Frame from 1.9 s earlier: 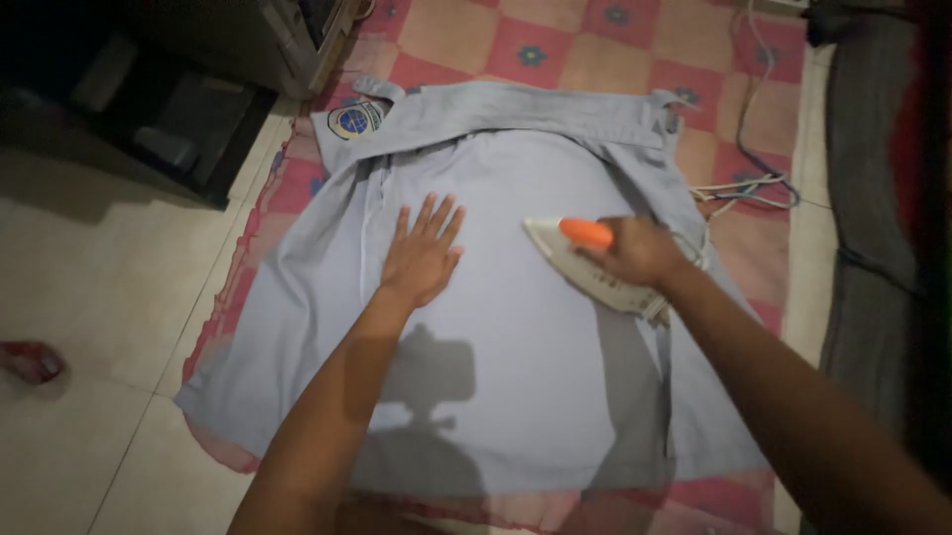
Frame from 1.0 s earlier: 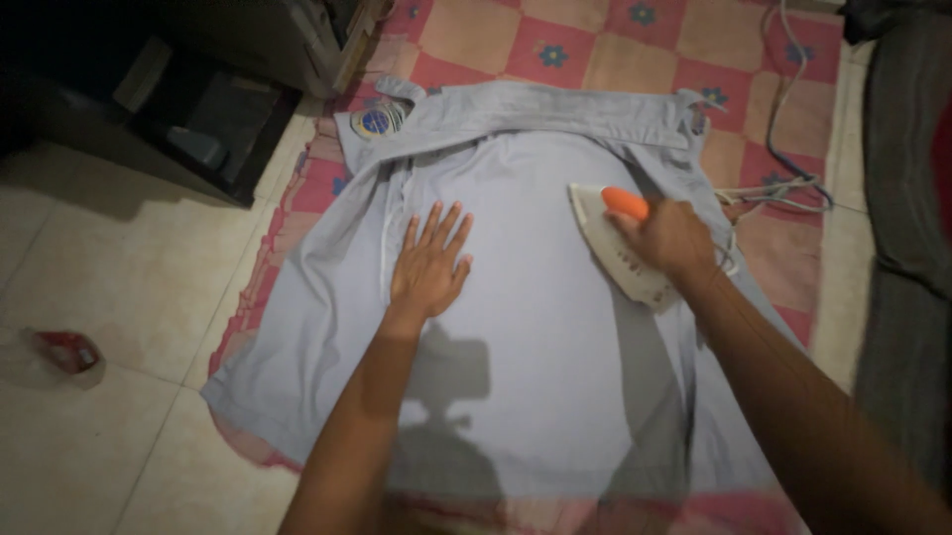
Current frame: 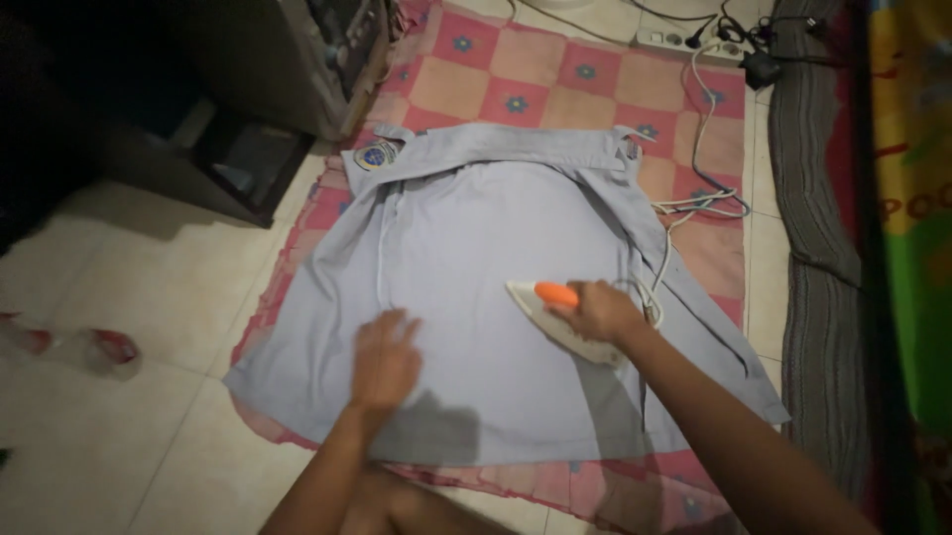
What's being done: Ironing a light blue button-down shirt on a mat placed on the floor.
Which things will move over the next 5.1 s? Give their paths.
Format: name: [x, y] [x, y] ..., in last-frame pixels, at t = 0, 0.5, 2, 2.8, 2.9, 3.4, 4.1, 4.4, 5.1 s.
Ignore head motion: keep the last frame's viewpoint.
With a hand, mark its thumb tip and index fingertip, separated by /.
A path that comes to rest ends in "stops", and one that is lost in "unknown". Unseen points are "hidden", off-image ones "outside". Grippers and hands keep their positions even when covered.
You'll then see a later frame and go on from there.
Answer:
white iron with orange handle: [567, 318] [561, 348] [536, 245] [549, 188] [548, 189] [552, 263] [551, 349] [551, 356] [579, 390]
left hand: [417, 360]/[420, 324] [353, 326]/[344, 301] [391, 258]/[391, 235] [358, 275]/[368, 248] [358, 276]/[367, 248] [523, 475]/[516, 454] [473, 482]/[461, 473] [469, 456]/[462, 457] [423, 385]/[414, 387]
right hand: [546, 307]/[568, 301] [543, 360]/[558, 337] [517, 245]/[529, 230] [526, 178]/[551, 170] [529, 175]/[554, 168] [533, 253]/[553, 246] [528, 344]/[549, 334] [528, 353]/[547, 340] [563, 386]/[581, 370]

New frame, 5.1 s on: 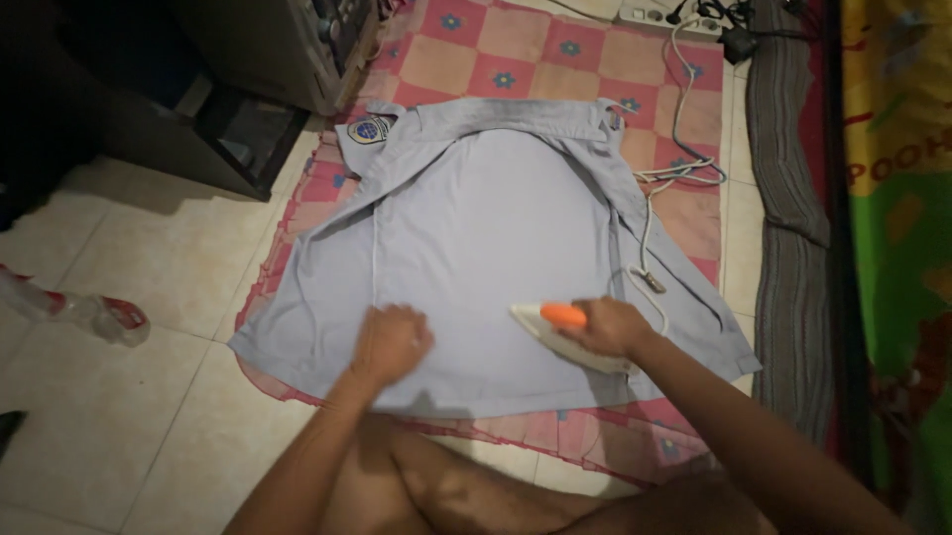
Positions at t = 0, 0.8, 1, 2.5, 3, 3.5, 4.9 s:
white iron with orange handle: [573, 334] [590, 326] [588, 325] [557, 193] [520, 255] [491, 321] [484, 289]
left hand: [426, 335]/[417, 337] [351, 296]/[337, 269] [354, 282]/[340, 267] [370, 272]/[370, 243] stops
right hand: [558, 330]/[574, 317] [577, 322]/[590, 311] [575, 323]/[590, 306] [539, 181]/[548, 175] [500, 253]/[513, 245] [486, 335]/[489, 316] [468, 296]/[483, 274]

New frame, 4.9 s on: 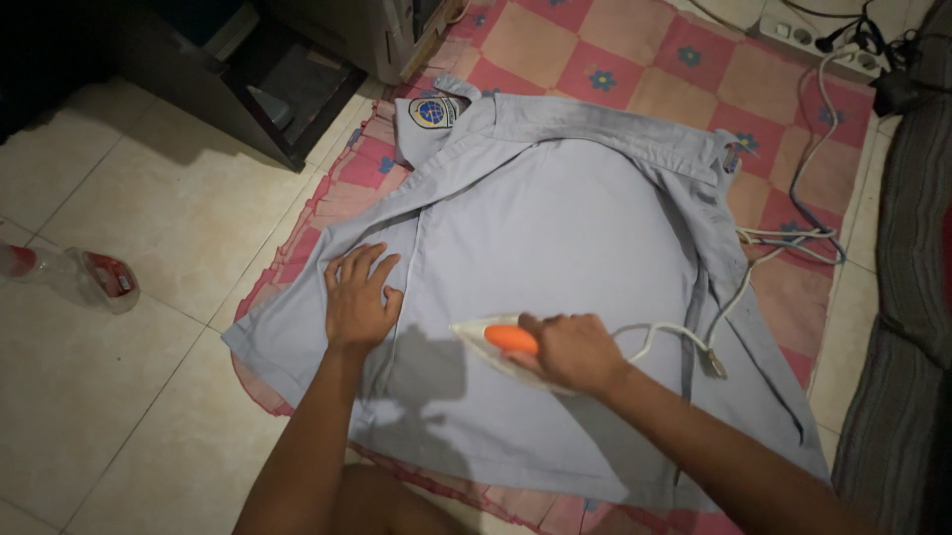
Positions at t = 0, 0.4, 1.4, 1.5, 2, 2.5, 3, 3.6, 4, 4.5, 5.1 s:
white iron with orange handle: [524, 352] [616, 226] [584, 402] [588, 372] [623, 215] [591, 392] [616, 281] [644, 253] [629, 399] [653, 241] [626, 308]
right hand: [505, 359]/[525, 330] [598, 203]/[631, 190] [569, 408]/[587, 376] [578, 375]/[600, 345] [607, 191]/[634, 184] [578, 394]/[584, 363] [600, 263]/[638, 256] [630, 224]/[656, 223] [623, 381]/[650, 357] [655, 206]/[676, 189] [621, 284]/[639, 254]

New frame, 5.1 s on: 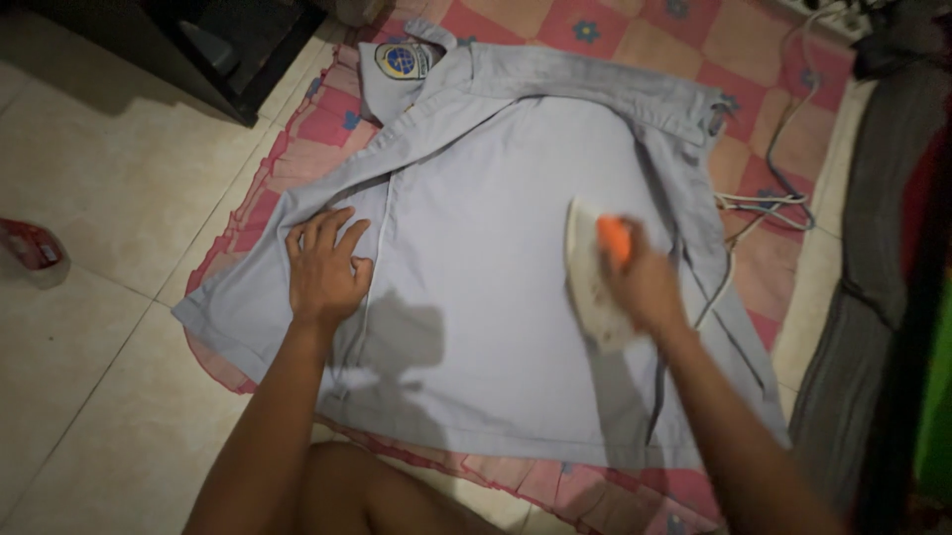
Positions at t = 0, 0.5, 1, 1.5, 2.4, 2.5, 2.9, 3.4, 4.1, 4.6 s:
white iron with orange handle: [608, 272] [579, 354] [618, 178] [523, 352] [598, 219] [583, 248] [554, 382] [584, 438] [580, 441] [554, 396]
left hand: [356, 258]/[363, 223] [357, 261]/[363, 224] [361, 256]/[367, 221] [356, 258]/[362, 221] [351, 258]/[359, 224] [349, 256]/[357, 224] [391, 296]/[401, 288] [418, 442]/[423, 436] [438, 466]/[415, 451] [368, 331]/[367, 335]
right hand: [605, 248]/[624, 217] [567, 339]/[583, 301] [609, 142]/[633, 130] [512, 366]/[506, 316] [584, 197]/[595, 170] [567, 233]/[573, 203] [542, 381]/[540, 336] [574, 437]/[571, 390] [563, 445]/[560, 397] [534, 387]/[545, 352]

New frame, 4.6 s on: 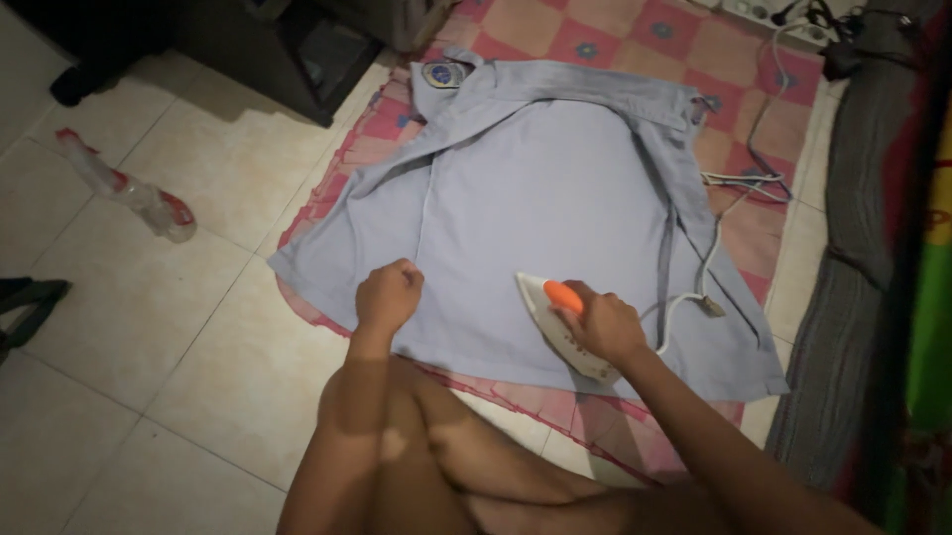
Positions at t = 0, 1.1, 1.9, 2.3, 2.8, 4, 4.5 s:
white iron with orange handle: [570, 322] [531, 292] [630, 153] [568, 195] [516, 274] [535, 180] [506, 240]
left hand: [415, 272]/[414, 278] [394, 258]/[388, 260] [401, 257]/[392, 259] [398, 256]/[389, 256] [400, 257]/[390, 259] [396, 256]/[386, 259] [393, 253]/[385, 256]
right hand: [552, 312]/[562, 290] [516, 281]/[523, 254] [614, 122]/[635, 109] [551, 177]/[564, 161] [505, 276]/[504, 248] [517, 153]/[535, 140] [491, 245]/[487, 218]

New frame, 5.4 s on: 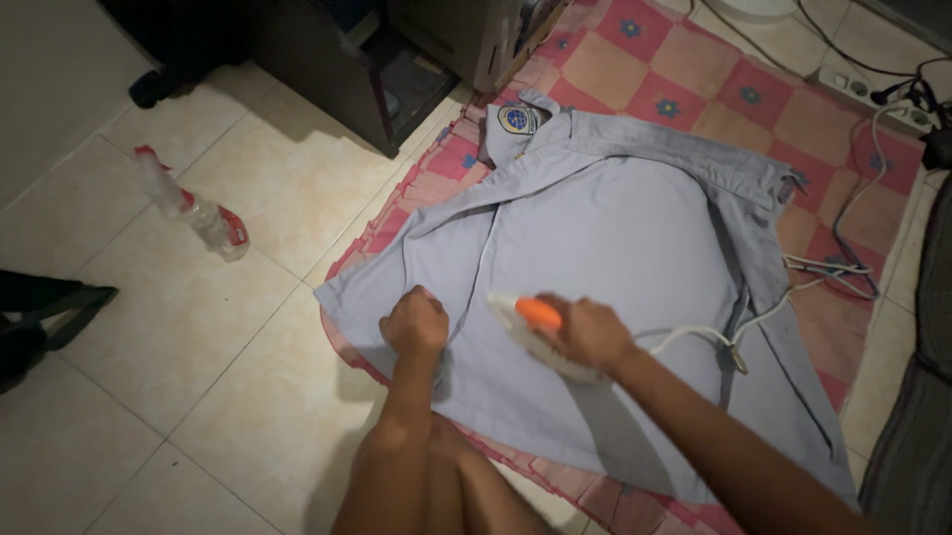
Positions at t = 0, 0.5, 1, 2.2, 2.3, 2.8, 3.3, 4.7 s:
white iron with orange handle: [546, 333] [534, 361] [580, 281] [674, 241] [701, 219] [671, 259] [655, 266] [677, 177]
right hand: [536, 324]/[539, 296] [523, 359]/[521, 323] [563, 273]/[574, 247] [660, 219]/[684, 206] [681, 193]/[707, 173] [656, 239]/[676, 226] [644, 249]/[659, 231] [664, 145]/[689, 139]

